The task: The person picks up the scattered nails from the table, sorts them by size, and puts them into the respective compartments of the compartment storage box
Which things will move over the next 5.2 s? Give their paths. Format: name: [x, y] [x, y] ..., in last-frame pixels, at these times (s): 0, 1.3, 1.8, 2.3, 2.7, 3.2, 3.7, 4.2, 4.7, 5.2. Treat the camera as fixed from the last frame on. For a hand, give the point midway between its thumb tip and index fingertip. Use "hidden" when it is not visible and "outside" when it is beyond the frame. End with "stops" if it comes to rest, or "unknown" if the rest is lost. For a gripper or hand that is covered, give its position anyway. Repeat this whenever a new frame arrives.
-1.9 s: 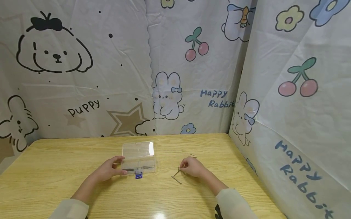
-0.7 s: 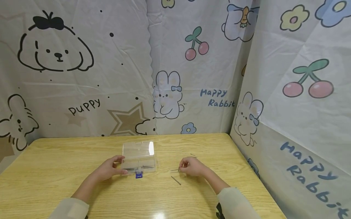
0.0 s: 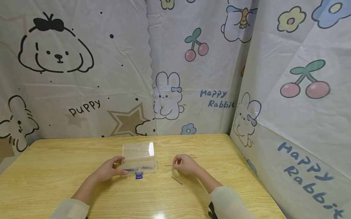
long metal nail: [169, 165] [149, 166] [147, 167] [147, 167] hidden hidden hidden hidden hidden hidden
right hand: [174, 164] [155, 165] [153, 165] [153, 164] [160, 164] [167, 168] [173, 173] [178, 180] [181, 180] [180, 177]

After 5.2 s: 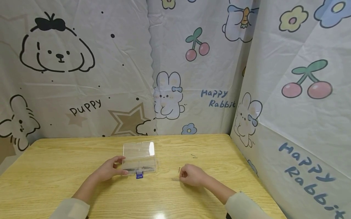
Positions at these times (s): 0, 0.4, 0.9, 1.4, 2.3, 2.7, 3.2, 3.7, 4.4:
long metal nail: [177, 179] [172, 175] [166, 172] [161, 169] [152, 167] [148, 166] [148, 166] [147, 166] hidden
right hand: [181, 177] [176, 173] [171, 170] [165, 168] [158, 166] [154, 166] [154, 165] [153, 165] [155, 162]

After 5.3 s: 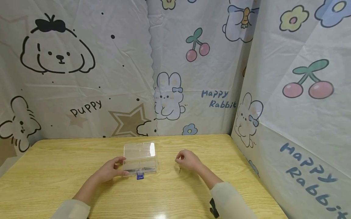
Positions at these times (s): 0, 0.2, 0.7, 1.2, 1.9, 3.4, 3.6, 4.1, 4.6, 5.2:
short metal nail: [196, 158] [196, 158] [196, 158] [196, 158] [196, 158] [193, 158] [190, 157] [186, 157] [181, 156] [174, 156]
right hand: [176, 158] [179, 158] [190, 157] [198, 157] [197, 157] [193, 158] [191, 158] [187, 157] [183, 157] [177, 157]

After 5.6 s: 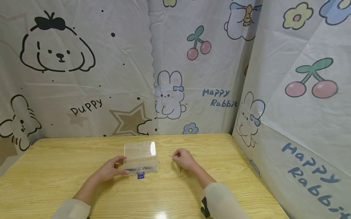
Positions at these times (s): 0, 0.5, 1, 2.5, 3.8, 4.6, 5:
short metal nail: [171, 156] [166, 155] [161, 156] [152, 157] hidden hidden hidden
right hand: [173, 156] [168, 156] [163, 156] [155, 159] [161, 155] [176, 153] [183, 153]

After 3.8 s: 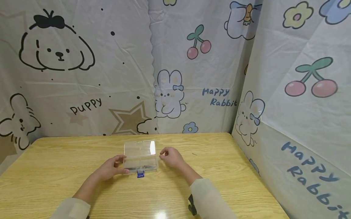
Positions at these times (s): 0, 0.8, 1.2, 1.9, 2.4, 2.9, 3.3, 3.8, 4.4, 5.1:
short metal nail: [195, 154] [195, 154] [195, 154] [195, 154] [195, 154] [195, 154] [194, 154] [193, 155] [190, 156] [179, 154]
right hand: [160, 154] [176, 152] [183, 152] [193, 152] [197, 154] [196, 154] [195, 154] [195, 155] [192, 155] [181, 154]

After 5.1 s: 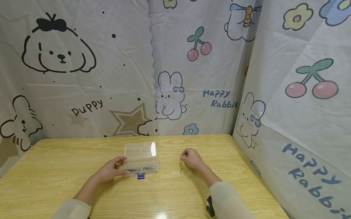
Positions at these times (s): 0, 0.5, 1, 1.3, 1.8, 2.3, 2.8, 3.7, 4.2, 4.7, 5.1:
short metal nail: [179, 155] [173, 155] [169, 155] [165, 156] [160, 157] [157, 157] [155, 157] hidden hidden hidden hidden
right hand: [181, 156] [176, 156] [171, 155] [168, 156] [163, 157] [160, 158] [158, 158] [156, 160] [157, 158] [166, 159] [173, 161]

